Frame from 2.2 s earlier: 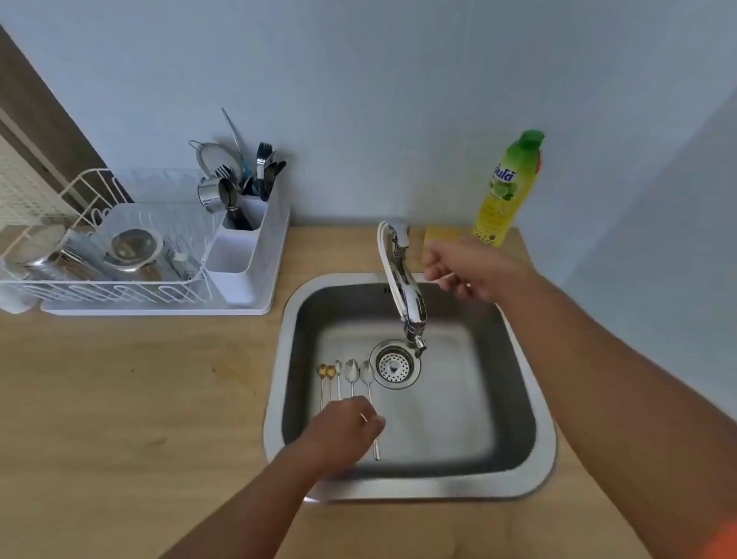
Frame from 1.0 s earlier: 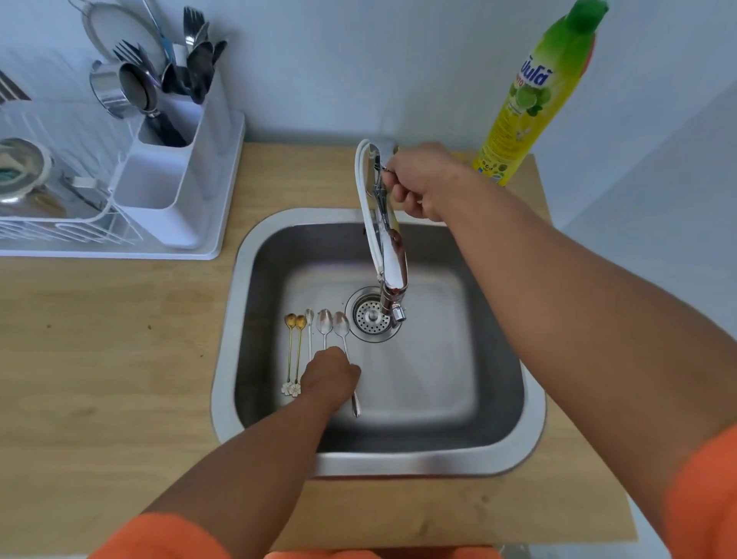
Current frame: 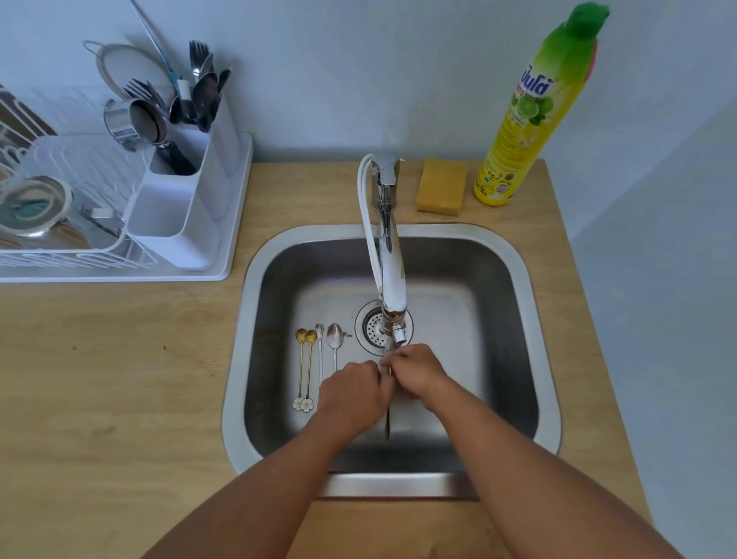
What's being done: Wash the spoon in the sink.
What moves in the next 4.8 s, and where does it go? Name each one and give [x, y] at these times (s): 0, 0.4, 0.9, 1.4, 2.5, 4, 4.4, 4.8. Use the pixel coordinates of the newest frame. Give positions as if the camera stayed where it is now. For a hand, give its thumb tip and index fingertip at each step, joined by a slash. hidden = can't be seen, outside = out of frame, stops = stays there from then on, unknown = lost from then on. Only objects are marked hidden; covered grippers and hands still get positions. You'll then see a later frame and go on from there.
long silver spoon: [388, 386] [410, 389] [421, 399] [419, 394] [422, 401] [425, 401] [431, 392] [434, 391]
left hand: [386, 368]/[374, 382] [392, 341]/[387, 345] [388, 342]/[398, 344] [382, 344]/[394, 345] [387, 332]/[400, 332] [397, 354]/[388, 345] [374, 342]/[390, 348] [391, 336]/[390, 346]
right hand: [384, 362]/[380, 370] [392, 360]/[378, 372] [403, 363]/[393, 375] [401, 360]/[392, 375] [396, 368]/[386, 384] [401, 382]/[407, 386] [405, 374]/[412, 384] [406, 370]/[413, 382]

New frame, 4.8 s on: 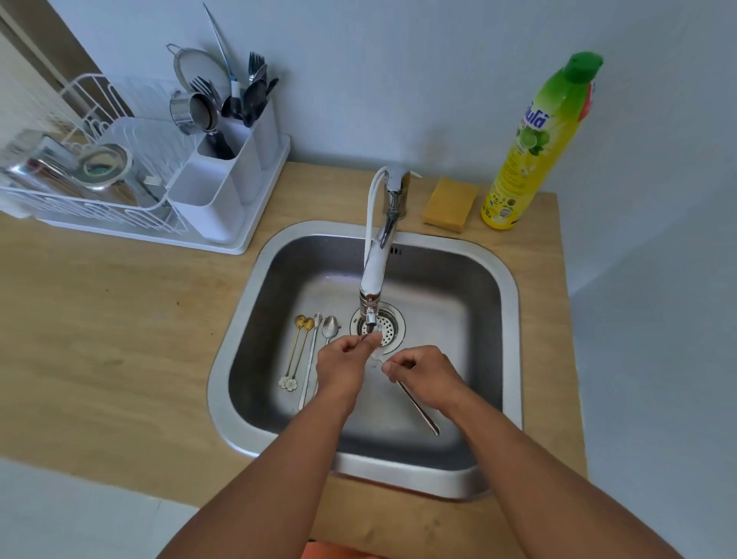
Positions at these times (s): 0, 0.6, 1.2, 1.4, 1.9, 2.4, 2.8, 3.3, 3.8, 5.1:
long silver spoon: [404, 387] [402, 385] [398, 386] [397, 385] [398, 384] [405, 374] [385, 385] [378, 361] stops
left hand: [376, 331]/[374, 341] [364, 331]/[374, 336] [381, 336]/[378, 339] [362, 325]/[376, 336] [391, 337]/[387, 340] [366, 333]/[393, 341] [381, 327]/[378, 332] [367, 351]/[372, 338] [363, 348]/[378, 364] [373, 350]/[387, 364]
right hand: [385, 365]/[388, 378] [381, 362]/[382, 370] [382, 364]/[378, 372] [381, 366]/[377, 376] [382, 368]/[380, 380] [385, 354]/[382, 367] [373, 359]/[371, 376] [373, 335]/[366, 341] [369, 336]/[362, 342] [382, 333]/[372, 335]

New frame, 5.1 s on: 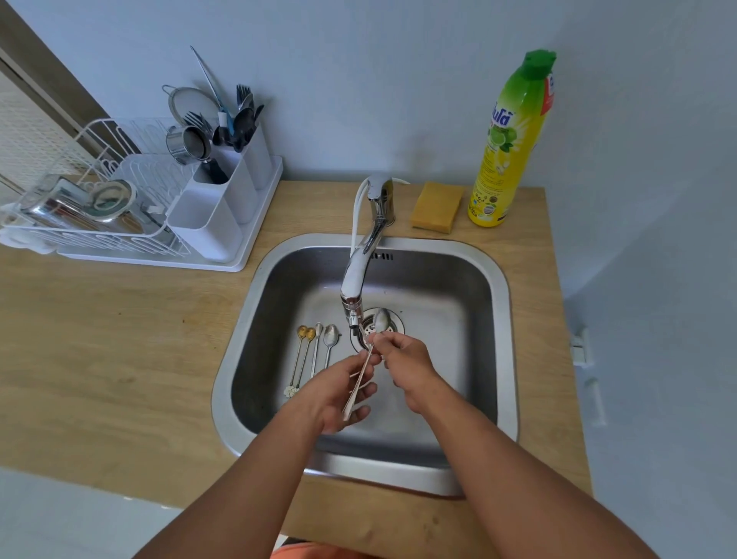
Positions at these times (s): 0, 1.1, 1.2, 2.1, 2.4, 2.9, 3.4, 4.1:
long silver spoon: [364, 367] [404, 381] [405, 382] [407, 390] stops
silver spoon with wide bowl: [328, 355] [327, 362] [327, 364] [365, 383] [382, 392] [392, 399] [393, 398] [380, 365]
left hand: [368, 354]/[381, 367] [332, 381]/[328, 388] [332, 382]/[327, 390] [366, 374]/[362, 390] [370, 380]/[373, 392] [366, 334]/[376, 347] [378, 336]/[379, 346] [374, 329]/[382, 350]
right hand: [377, 337]/[367, 339] [405, 356]/[408, 370] [408, 359]/[412, 370] [375, 357]/[374, 371] [370, 364]/[370, 373] [377, 368]/[378, 384] [376, 365]/[378, 382] [381, 354]/[377, 357]

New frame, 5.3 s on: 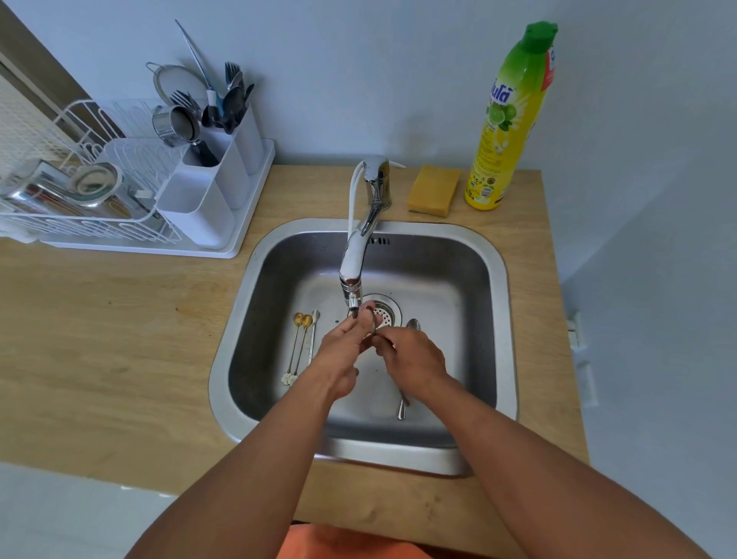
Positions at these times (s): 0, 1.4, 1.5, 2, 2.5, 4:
silver spoon with wide bowl: [388, 364] [380, 370] [379, 370] [376, 366] [372, 370] [367, 341]
left hand: [374, 309]/[382, 312] [370, 306]/[370, 324] [355, 305]/[365, 321] [374, 305]/[369, 316] [378, 321]/[376, 302] [361, 339]/[376, 349]
right hand: [376, 335]/[376, 345] [367, 338]/[360, 343] [366, 339]/[358, 344] [372, 337]/[369, 353] [372, 339]/[362, 350] [371, 315]/[363, 322]

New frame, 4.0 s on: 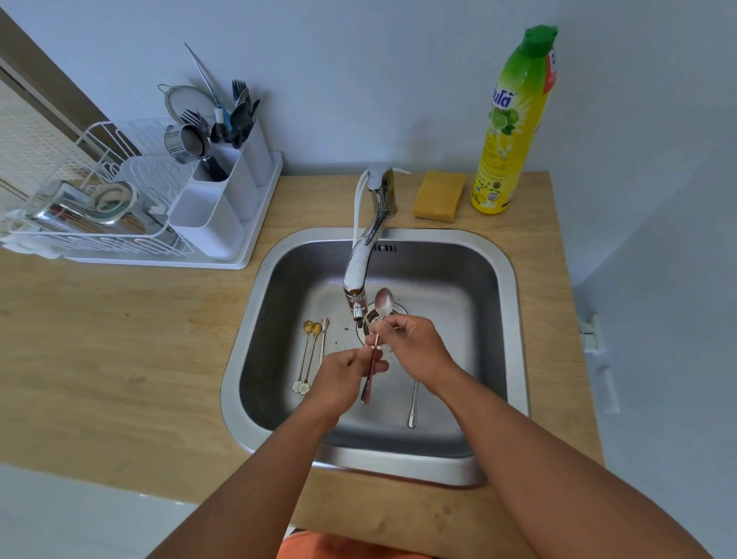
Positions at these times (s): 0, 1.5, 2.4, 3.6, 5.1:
silver spoon with wide bowl: [374, 349] [365, 358] [367, 354] [397, 384] [413, 378]
left hand: [368, 347]/[384, 357] [372, 338]/[375, 345] [375, 336]/[379, 358] [377, 318]/[378, 331] [324, 359]/[317, 361]
right hand: [378, 324]/[370, 331] [369, 330]/[360, 334] [375, 316]/[367, 324] [385, 351]/[383, 368] [435, 352]/[446, 360]

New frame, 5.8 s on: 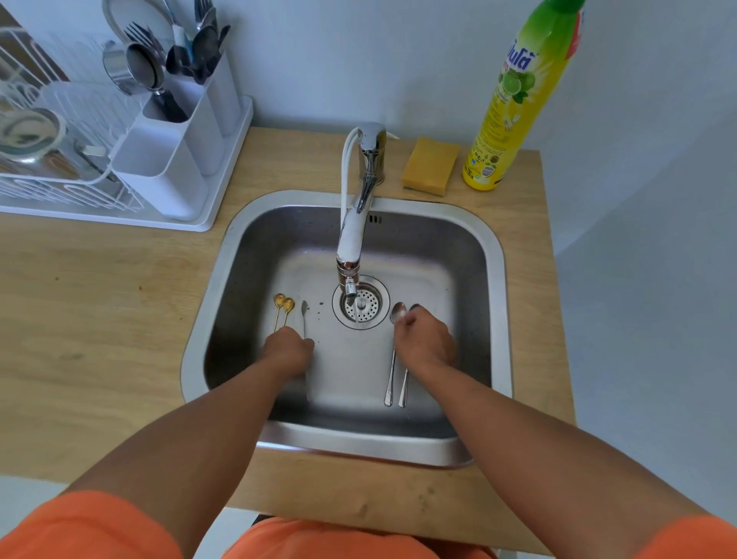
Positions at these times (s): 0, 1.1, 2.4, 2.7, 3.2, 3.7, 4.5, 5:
slim silver spoon with small bowl: [305, 348] [376, 372] [374, 364] [374, 367] [384, 366] [383, 360] [388, 353] [386, 353]
left hand: [307, 339]/[299, 351] [360, 302]/[362, 317] [349, 302]/[366, 311] [359, 298]/[368, 308] [359, 288]/[372, 306] [354, 288]/[362, 307] [354, 292]/[371, 298] [363, 288]/[371, 288]
right hand: [403, 316]/[405, 325] [362, 330]/[362, 346] [359, 323]/[357, 337] [357, 321]/[355, 337] [361, 322]/[357, 338] [362, 319]/[358, 338] [369, 313]/[362, 330] [367, 308]/[357, 321]

